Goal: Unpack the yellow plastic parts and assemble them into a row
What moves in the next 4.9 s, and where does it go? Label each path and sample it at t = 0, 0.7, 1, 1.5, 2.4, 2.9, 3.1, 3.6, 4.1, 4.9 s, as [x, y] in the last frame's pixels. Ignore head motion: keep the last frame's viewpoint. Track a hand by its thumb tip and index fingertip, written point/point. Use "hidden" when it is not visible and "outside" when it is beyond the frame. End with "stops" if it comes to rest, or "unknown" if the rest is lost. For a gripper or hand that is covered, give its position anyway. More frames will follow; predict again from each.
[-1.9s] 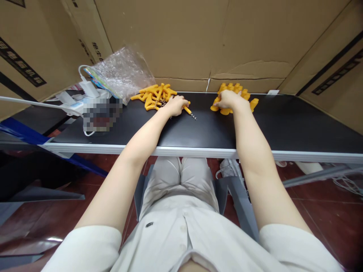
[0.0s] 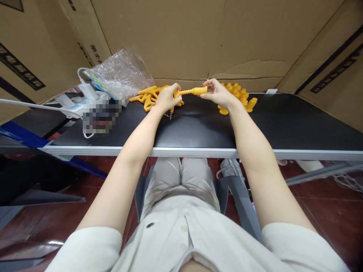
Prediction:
right hand: [194, 95]/[198, 85] [196, 94]/[201, 91] [198, 79]/[201, 93] [195, 88]/[200, 87] [204, 73]/[199, 94] [195, 84]/[200, 88] [196, 80]/[201, 90] [200, 75]/[201, 90] [189, 95]/[197, 86] [191, 89]/[199, 91]

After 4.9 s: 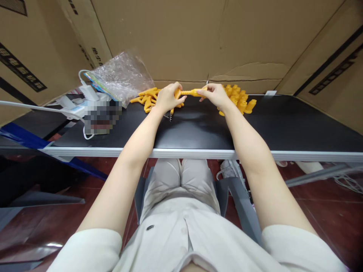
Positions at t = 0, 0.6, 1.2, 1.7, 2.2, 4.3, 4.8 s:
yellow T-handle corkscrew: [180, 93] [181, 94] [181, 94] [196, 91] [205, 95] [211, 94] hidden
yellow plastic corkscrew sleeve: [199, 92] [199, 93] [199, 93] [211, 89] [213, 100] hidden hidden
yellow T-handle corkscrew: [172, 110] [172, 110] [172, 110] hidden hidden [177, 97] [177, 97]
yellow plastic corkscrew sleeve: hidden hidden hidden hidden hidden [214, 108] [202, 99]
left hand: [182, 98]/[181, 91] [183, 98]/[183, 91] [181, 99]/[181, 91] [180, 101]/[184, 84] [179, 102]/[183, 90] [177, 100]/[177, 96] [177, 101]/[176, 96]
right hand: [191, 91]/[199, 93] [194, 88]/[199, 93] [199, 90]/[201, 90] [206, 92]/[205, 87] [208, 104]/[204, 103] [209, 104]/[213, 104] [202, 105]/[201, 98]

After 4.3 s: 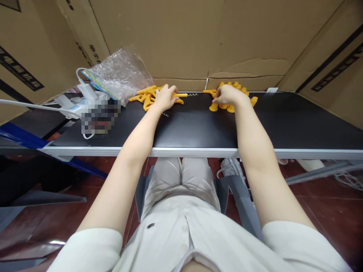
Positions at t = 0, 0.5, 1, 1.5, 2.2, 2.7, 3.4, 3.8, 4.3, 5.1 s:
yellow plastic corkscrew sleeve: [214, 106] [202, 97] [200, 95] [196, 96] [195, 93] [195, 91] [194, 91] [194, 90] [195, 89] [197, 89]
left hand: [177, 98]/[177, 94] [176, 99]/[176, 94] [177, 98]/[177, 93] [177, 98]/[179, 94] [177, 97]/[178, 92] [177, 95]/[177, 92] [177, 96]/[177, 89] [178, 96]/[177, 89] [179, 95]/[177, 88] [181, 95]/[179, 87]
right hand: [209, 102]/[213, 102] [202, 103]/[201, 96] [203, 100]/[200, 93] [195, 101]/[192, 93] [191, 87]/[198, 96] [195, 84]/[196, 95] [193, 85]/[195, 94] [191, 87]/[195, 91] [194, 79]/[199, 95] [198, 71]/[197, 92]

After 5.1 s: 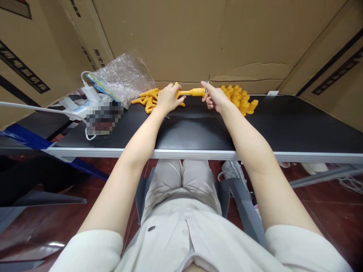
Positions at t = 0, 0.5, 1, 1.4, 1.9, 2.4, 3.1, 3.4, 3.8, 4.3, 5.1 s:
yellow T-handle corkscrew: [180, 93] [180, 92] [178, 94] [178, 93] [177, 93] [177, 93] [177, 93] [177, 93] [203, 81] [213, 93] [214, 94]
yellow plastic corkscrew sleeve: [199, 92] [200, 92] [196, 92] [196, 91] [195, 92] [194, 93] [195, 92] [195, 92] [218, 80] [216, 100] [216, 100]
left hand: [182, 97]/[181, 90] [182, 97]/[182, 89] [180, 99]/[179, 91] [180, 98]/[179, 90] [181, 99]/[179, 89] [180, 99]/[178, 91] [180, 98]/[178, 90] [181, 98]/[179, 88] [180, 99]/[182, 80] [179, 99]/[183, 84] [180, 99]/[184, 85]
right hand: [200, 74]/[198, 95] [201, 77]/[196, 97] [197, 83]/[198, 92] [196, 88]/[199, 92] [197, 85]/[199, 92] [197, 85]/[198, 93] [198, 84]/[199, 92] [198, 84]/[199, 92] [213, 80]/[215, 78] [212, 100]/[214, 95] [206, 104]/[210, 96]

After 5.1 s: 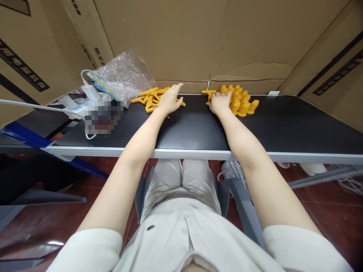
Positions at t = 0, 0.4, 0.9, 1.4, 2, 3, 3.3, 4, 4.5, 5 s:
yellow T-handle corkscrew: hidden hidden [165, 98] [170, 94] [174, 80] [181, 94] [181, 94] [179, 88] [178, 94] [176, 93]
yellow plastic corkscrew sleeve: hidden [224, 107] [222, 106] [195, 109] [194, 108] [200, 98] [200, 96] [199, 95] [199, 96] [196, 93]
left hand: [180, 99]/[184, 85] [179, 99]/[184, 88] [172, 105]/[176, 104] [175, 102]/[174, 104] [180, 83]/[178, 87] [187, 96]/[184, 83] [185, 98]/[188, 84] [182, 96]/[186, 85] [177, 100]/[183, 93] [176, 99]/[180, 93]
right hand: [206, 103]/[210, 96] [218, 97]/[223, 96] [225, 102]/[224, 98] [192, 106]/[197, 105] [191, 110]/[194, 105] [197, 103]/[198, 98] [196, 101]/[197, 96] [195, 99]/[194, 94] [191, 100]/[192, 95] [193, 90]/[199, 96]

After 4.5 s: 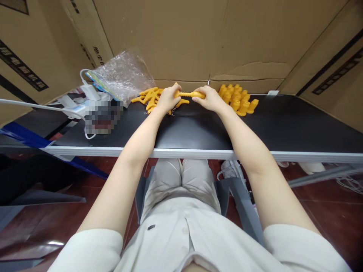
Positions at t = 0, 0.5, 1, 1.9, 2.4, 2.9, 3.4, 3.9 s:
right hand: [191, 100]/[192, 94] [193, 89]/[199, 95] [199, 85]/[200, 95] [198, 83]/[201, 95] [197, 85]/[199, 92] [198, 77]/[200, 93] [196, 79]/[197, 91] [190, 94]/[198, 86]

